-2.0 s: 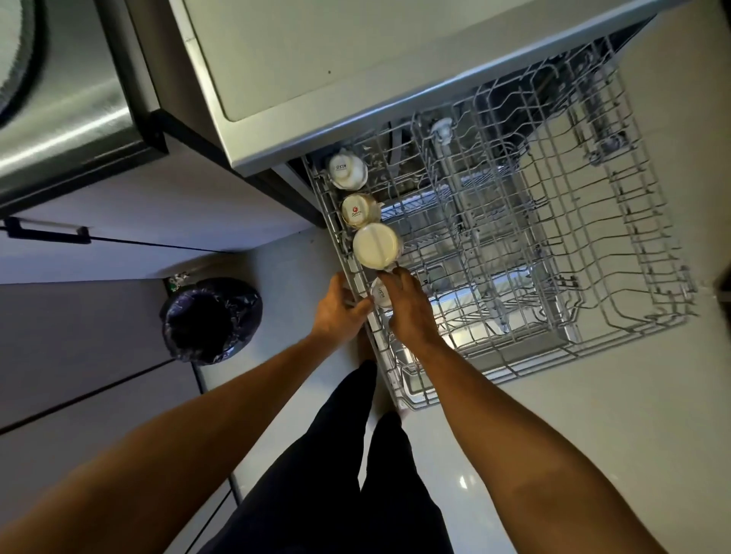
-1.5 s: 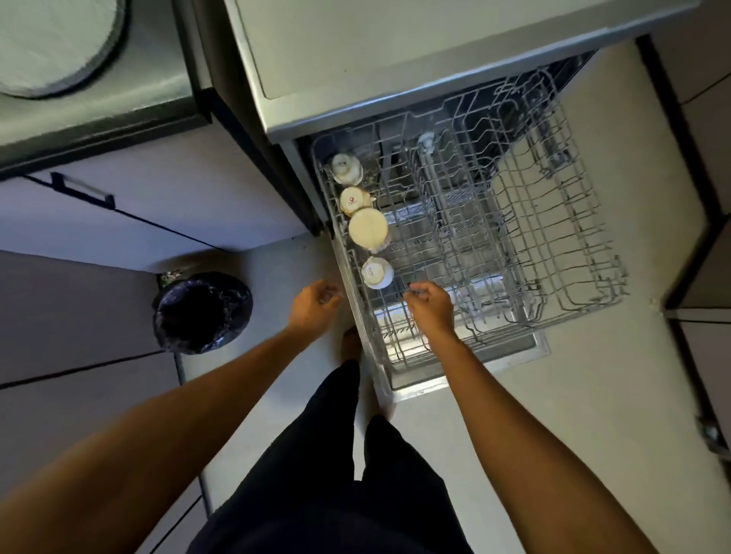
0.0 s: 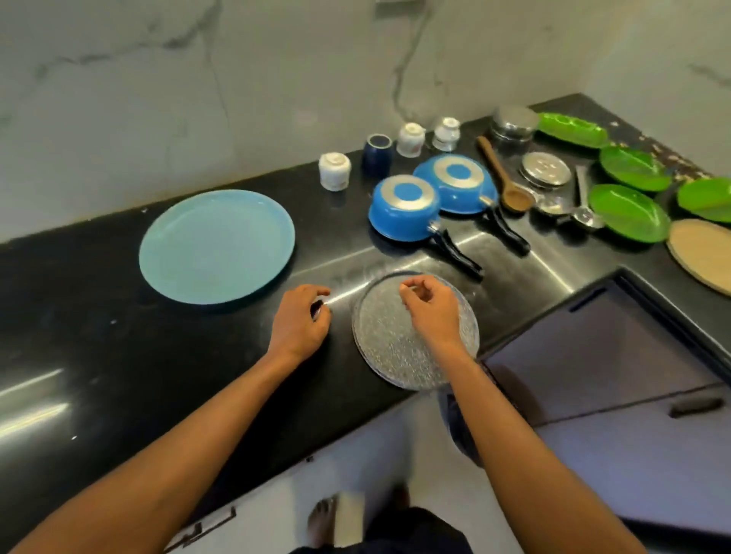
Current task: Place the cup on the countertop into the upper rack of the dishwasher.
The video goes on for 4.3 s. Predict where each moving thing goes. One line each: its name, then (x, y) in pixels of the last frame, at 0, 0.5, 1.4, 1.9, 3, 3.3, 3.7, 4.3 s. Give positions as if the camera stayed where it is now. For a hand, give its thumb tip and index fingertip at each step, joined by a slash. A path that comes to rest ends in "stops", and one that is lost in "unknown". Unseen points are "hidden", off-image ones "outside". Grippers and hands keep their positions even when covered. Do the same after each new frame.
white teacup: (333, 171) (333, 171) (346, 164) (409, 233) outside outside outside outside
left hand: (326, 308)/(328, 296) (359, 244)/(332, 219) (366, 244)/(334, 215) (353, 268)/(352, 267) outside outside outside outside
right hand: (402, 289)/(401, 289) (344, 190)/(344, 161) (336, 179)/(346, 150) (389, 248)/(416, 217) outside outside outside outside

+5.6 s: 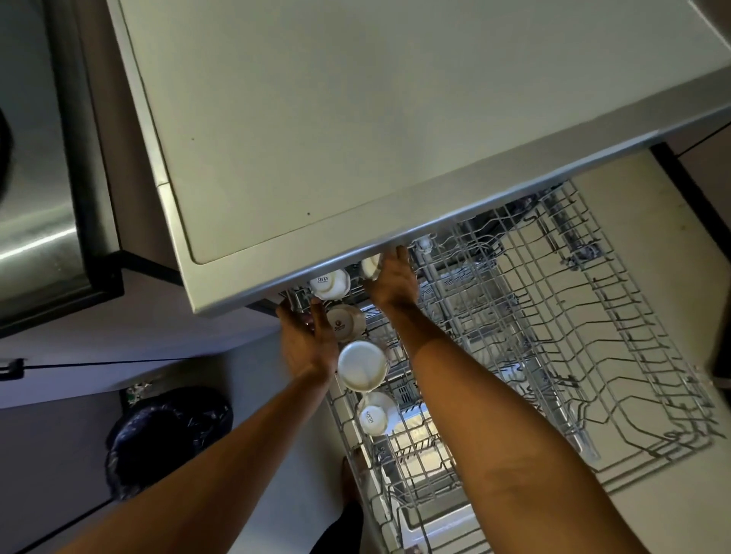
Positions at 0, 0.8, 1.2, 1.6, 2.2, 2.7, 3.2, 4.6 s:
left hand: (314, 300)/(293, 299) (308, 312)/(299, 314) (205, 460)/(209, 464) outside outside outside outside unknown
right hand: (359, 281)/(383, 243) (405, 327)/(405, 322) (380, 420)/(376, 412) outside outside outside unknown

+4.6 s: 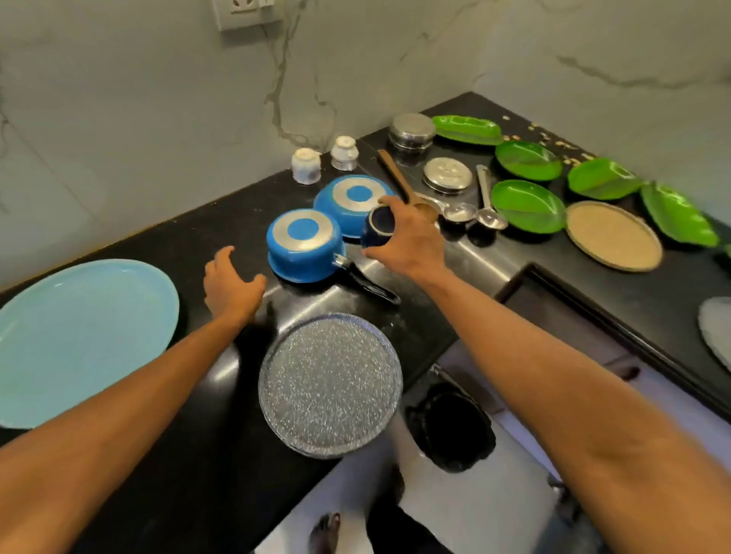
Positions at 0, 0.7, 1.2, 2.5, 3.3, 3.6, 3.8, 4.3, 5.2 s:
dark blue mug: (379, 226) (643, 526) outside outside outside outside outside stops
left hand: (262, 277)/(230, 250) (539, 470)/(543, 467) outside outside outside outside outside outside (363, 383)/(362, 389)
right hand: (360, 253)/(379, 204) (613, 545)/(661, 506) outside outside outside outside outside outside (474, 406)/(475, 411)

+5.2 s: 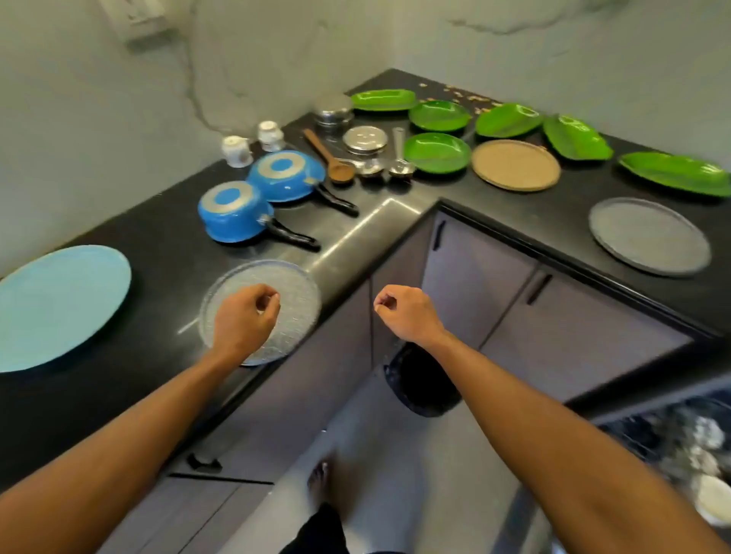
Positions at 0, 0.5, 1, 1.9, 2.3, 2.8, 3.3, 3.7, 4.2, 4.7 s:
white patterned teacup: (236, 151) (236, 151) (236, 151) (232, 147) (266, 157) (362, 242) (572, 417) outside outside outside
left hand: (276, 298)/(277, 303) (209, 256)/(190, 239) (238, 247)/(194, 218) (238, 246)/(191, 215) (237, 248)/(197, 222) (275, 247)/(275, 245) (469, 387)/(469, 387) (610, 508)/(612, 511) (715, 508)/(706, 491) (717, 459)/(688, 447)
right hand: (379, 310)/(378, 312) (259, 224)/(257, 223) (243, 164)/(247, 150) (228, 162)/(236, 136) (263, 173)/(271, 145) (348, 261)/(370, 232) (550, 431)/(584, 410) outside outside outside

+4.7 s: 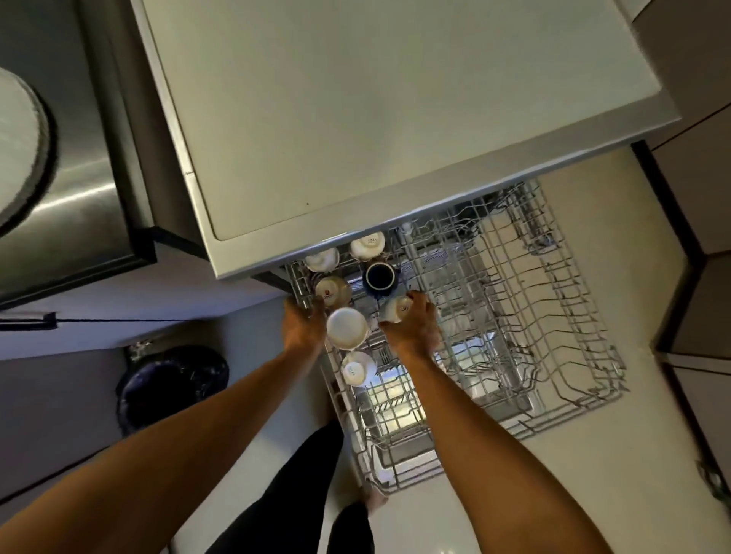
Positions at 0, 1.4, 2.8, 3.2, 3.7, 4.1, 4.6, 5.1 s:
left hand: (319, 298)/(305, 300) (319, 295)/(305, 296) (311, 326)/(305, 324) (212, 433)/(220, 427) outside outside outside outside
right hand: (378, 323)/(409, 296) (380, 338)/(401, 300) (403, 339)/(407, 340) (344, 415)/(342, 419) outside outside outside outside

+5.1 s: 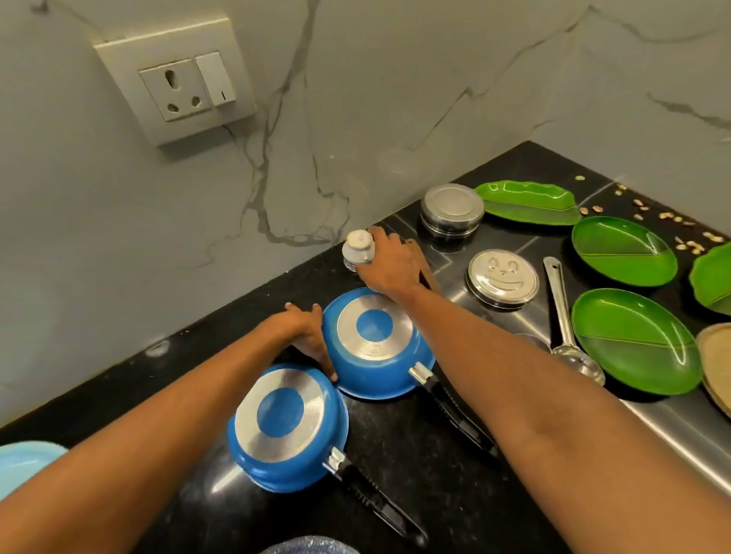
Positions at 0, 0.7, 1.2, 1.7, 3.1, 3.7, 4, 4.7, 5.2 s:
white footed teacup: (359, 249) (369, 242) (540, 354) outside outside outside outside outside outside
left hand: (334, 378)/(313, 301) (330, 377)/(320, 304) (439, 341)/(438, 339) outside outside outside outside outside outside
right hand: (357, 266)/(372, 235) (355, 259)/(377, 229) (520, 377)/(552, 333) outside outside outside outside outside outside

